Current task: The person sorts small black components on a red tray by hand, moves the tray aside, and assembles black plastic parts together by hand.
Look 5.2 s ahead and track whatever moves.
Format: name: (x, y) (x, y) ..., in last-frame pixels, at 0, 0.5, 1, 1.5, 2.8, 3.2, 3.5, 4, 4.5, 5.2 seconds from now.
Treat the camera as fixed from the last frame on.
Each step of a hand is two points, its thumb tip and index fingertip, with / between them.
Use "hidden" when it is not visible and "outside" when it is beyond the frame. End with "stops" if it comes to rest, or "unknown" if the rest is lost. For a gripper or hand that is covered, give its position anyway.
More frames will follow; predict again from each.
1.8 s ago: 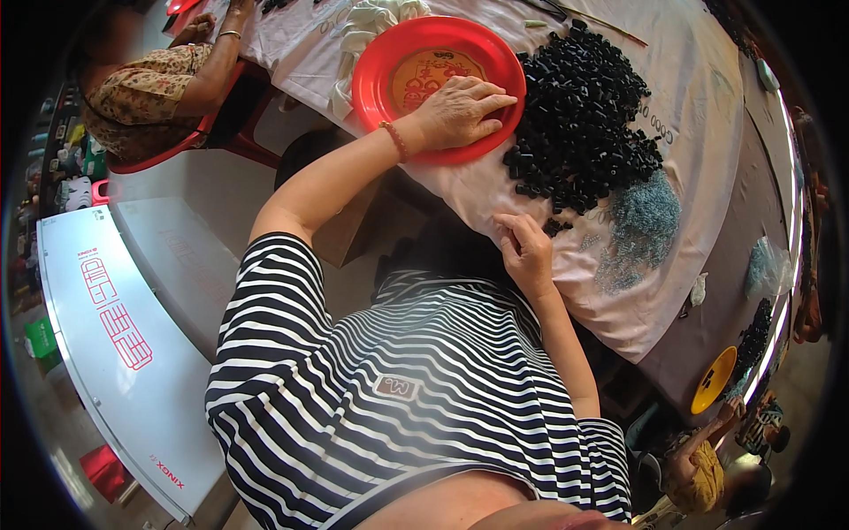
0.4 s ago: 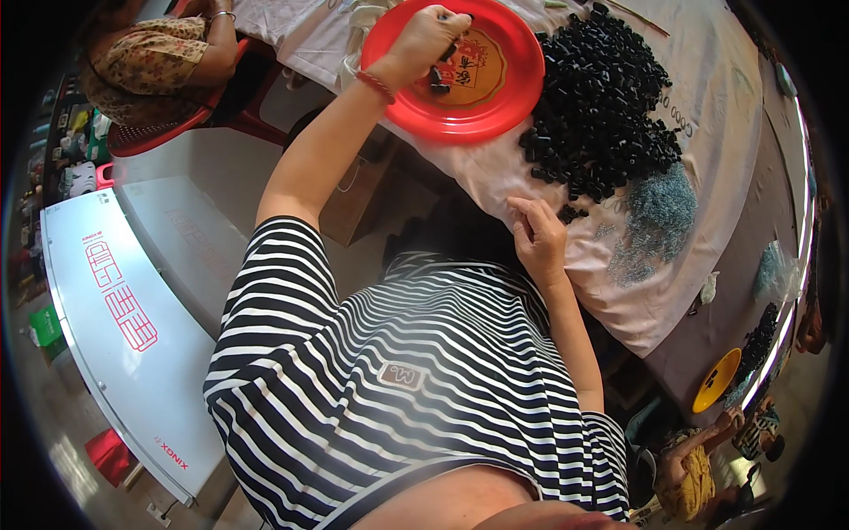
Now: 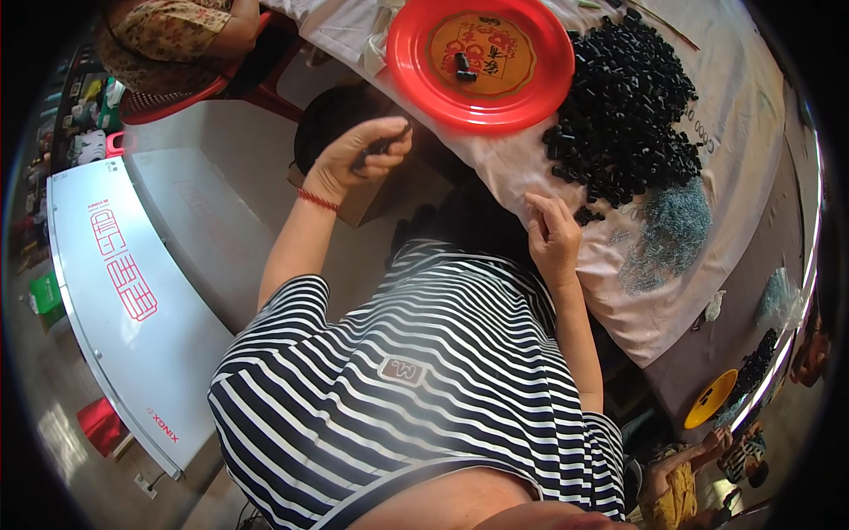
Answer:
red round tray: (480, 56) (480, 56) (480, 56) (480, 56) (480, 56) (480, 56) (480, 55) (453, 5) (508, 41) (490, 19)
left hand: (400, 121)/(402, 137) (445, 139)/(451, 132) (450, 156)/(454, 162) (464, 87)/(478, 62) (444, 164)/(438, 152) (412, 140)/(409, 136) (408, 91)/(412, 99) (367, 44)/(375, 48) (423, 59)/(426, 61) (420, 42)/(423, 45)
right hand: (533, 219)/(529, 198) (538, 217)/(533, 197) (536, 220)/(531, 199) (534, 220)/(528, 200) (533, 219)/(528, 197) (532, 219)/(527, 197) (531, 222)/(527, 200) (528, 215)/(525, 197) (532, 213)/(527, 199) (597, 16)/(590, 4)

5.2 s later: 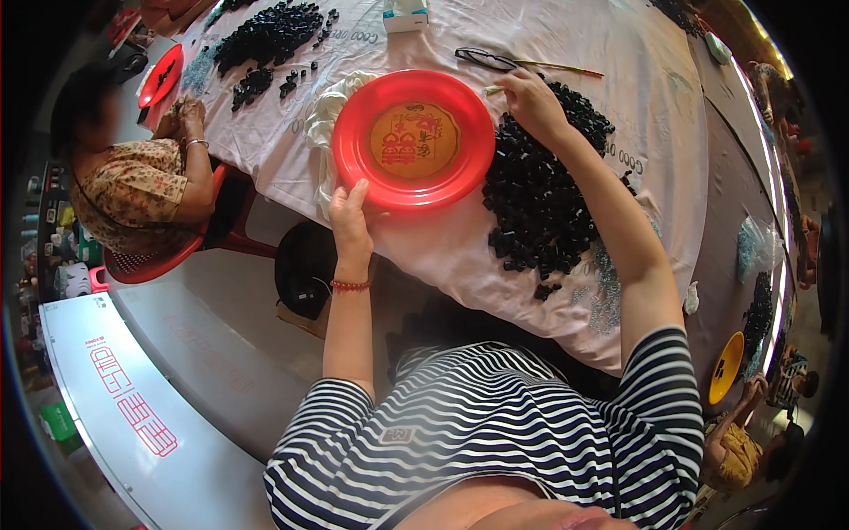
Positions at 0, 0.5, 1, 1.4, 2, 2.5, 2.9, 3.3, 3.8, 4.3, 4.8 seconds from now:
folded dark eyeglasses: (486, 58) (486, 58) (486, 58) (483, 66) (436, 92) (444, 105) stops
thin wooden stick: (557, 66) (557, 66) (557, 66) (557, 66) (557, 66) (557, 66) (557, 66) (559, 69) (446, 96) (419, 124) (422, 123)
small white cylinder: (494, 89) (490, 93) (455, 99) (433, 112) stops
small black piece: hidden hidden hidden hidden hidden hidden (506, 80) (457, 100) stops
left hand: (361, 179)/(364, 180) (365, 185)/(367, 190) stops
right hand: (504, 93)/(496, 82) (496, 91)/(494, 85) (485, 77)/(477, 68) (499, 76)/(501, 68) (455, 110)/(458, 91) (538, 73)/(537, 70) (508, 78)/(505, 74) (574, 82)/(576, 76) (479, 116)/(479, 111) (454, 137)/(452, 133) (484, 177)/(477, 162)

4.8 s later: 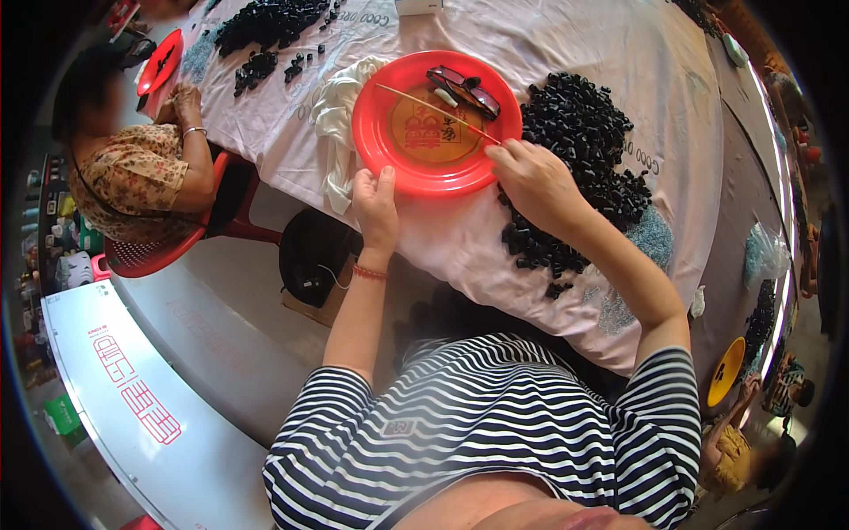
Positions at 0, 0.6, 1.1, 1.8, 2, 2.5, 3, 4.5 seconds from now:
red round tray: (436, 123) (478, 78) (511, 50) (537, 24) (546, 38) stops
folded dark eyeglasses: (463, 91) (489, 48) (520, 26) (541, 9) (550, 24) (551, 29) (551, 29) hidden
thin wooden stick: (440, 113) (461, 75) (509, 28) (526, 6) (537, 22) (538, 25) (538, 25) hidden
small white cylinder: (446, 98) (470, 52) (507, 30) hidden hidden hidden hidden hidden
small white and teal box: (421, 7) (421, 7) (421, 7) (421, 7) (421, 7) (421, 7) outside outside
small black piece: (472, 82) (497, 38) (528, 22) (546, 4) (556, 20) (558, 24) (558, 24) hidden
left hand: (386, 168)/(384, 179) (399, 111)/(405, 113) (450, 66)/(449, 73) (473, 24)/(477, 26) (492, 39)/(494, 42) (447, 25)/(442, 28) (445, 16)/(443, 15) (468, 81)/(467, 83)
right hand: (503, 171)/(496, 156) (551, 300)/(549, 287) (565, 315)/(565, 307) (565, 316)/(562, 305) (564, 318)/(562, 305) (561, 327)/(561, 309) (558, 331)/(558, 313) (557, 317)/(560, 300)

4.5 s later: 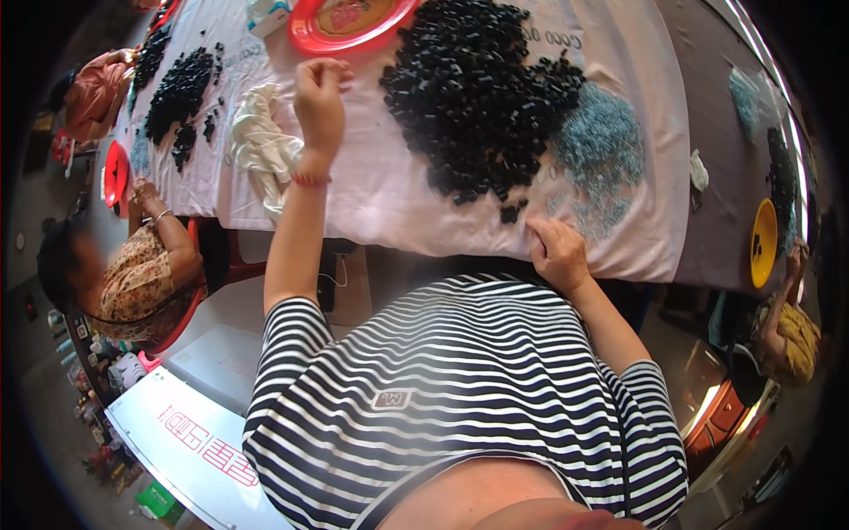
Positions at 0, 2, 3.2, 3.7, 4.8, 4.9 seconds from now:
left hand: (334, 64)/(335, 65) (491, 196)/(488, 183) (395, 115)/(390, 110) (373, 110)/(361, 110) (470, 161)/(458, 164) (478, 168)/(465, 170)
right hand: (539, 239)/(531, 221) (534, 220)/(533, 207) (540, 220)/(533, 203) stops

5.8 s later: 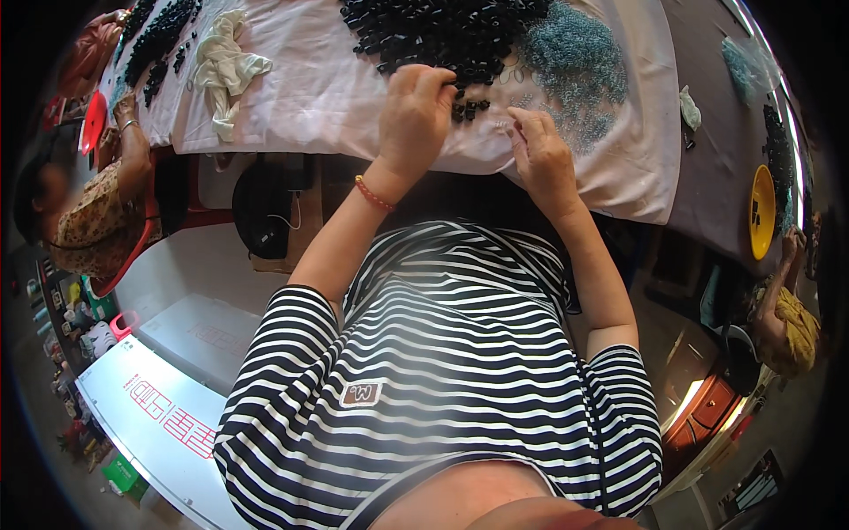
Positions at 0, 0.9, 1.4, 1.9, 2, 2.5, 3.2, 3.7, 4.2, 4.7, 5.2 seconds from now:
black plastic housing: hidden hidden (440, 83) (494, 126) (493, 126) (494, 128) (493, 132) (488, 134) (508, 161) stops
left hand: (454, 94)/(450, 81) (439, 89)/(433, 77) (443, 89)/(436, 80) (492, 133)/(493, 119) (491, 133)/(494, 121) (489, 134)/(495, 123) (490, 140)/(495, 129) (488, 141)/(492, 131) (502, 169)/(507, 159) stops
right hand: (512, 132)/(511, 112) (520, 121)/(521, 106) (507, 124)/(512, 116) (515, 123)/(515, 112) (513, 124)/(512, 113) (500, 127)/(496, 111) (497, 105)/(489, 87) (503, 108)/(505, 99) (528, 155)/(527, 140) (520, 161)/(520, 152) (519, 164)/(517, 154)

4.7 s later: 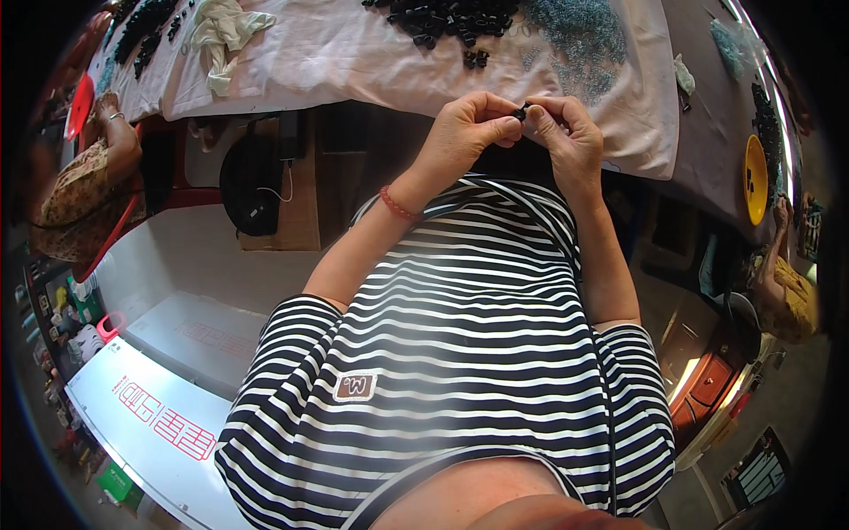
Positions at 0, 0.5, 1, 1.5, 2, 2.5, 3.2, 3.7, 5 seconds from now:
left hand: (516, 121)/(516, 113) (516, 121)/(517, 115) (516, 126)/(518, 116) (508, 125)/(511, 121) (511, 122)/(515, 134) (509, 117)/(513, 129) (501, 120)/(496, 113) (423, 49)/(418, 49) (413, 43)/(407, 47)
right hand: (531, 109)/(529, 101) (530, 112)/(526, 105) (525, 116)/(519, 100) (515, 142)/(516, 106) (515, 142)/(525, 111) (512, 136)/(518, 111) (504, 139)/(509, 113) (513, 108)/(517, 78) (545, 59)/(545, 60)

